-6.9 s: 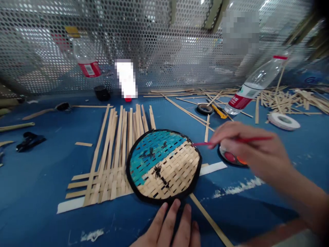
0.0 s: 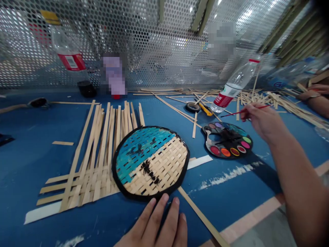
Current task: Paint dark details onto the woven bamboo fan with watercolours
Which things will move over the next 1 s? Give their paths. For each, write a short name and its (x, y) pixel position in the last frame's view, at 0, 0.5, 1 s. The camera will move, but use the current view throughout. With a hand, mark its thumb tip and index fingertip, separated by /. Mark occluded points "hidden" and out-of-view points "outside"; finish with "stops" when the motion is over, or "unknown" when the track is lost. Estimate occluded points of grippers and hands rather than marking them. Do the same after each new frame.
thin red paintbrush: (246, 111) (238, 115) (228, 121)
right hand: (243, 106)/(244, 112) (237, 107)/(236, 115) (227, 116)/(227, 123)

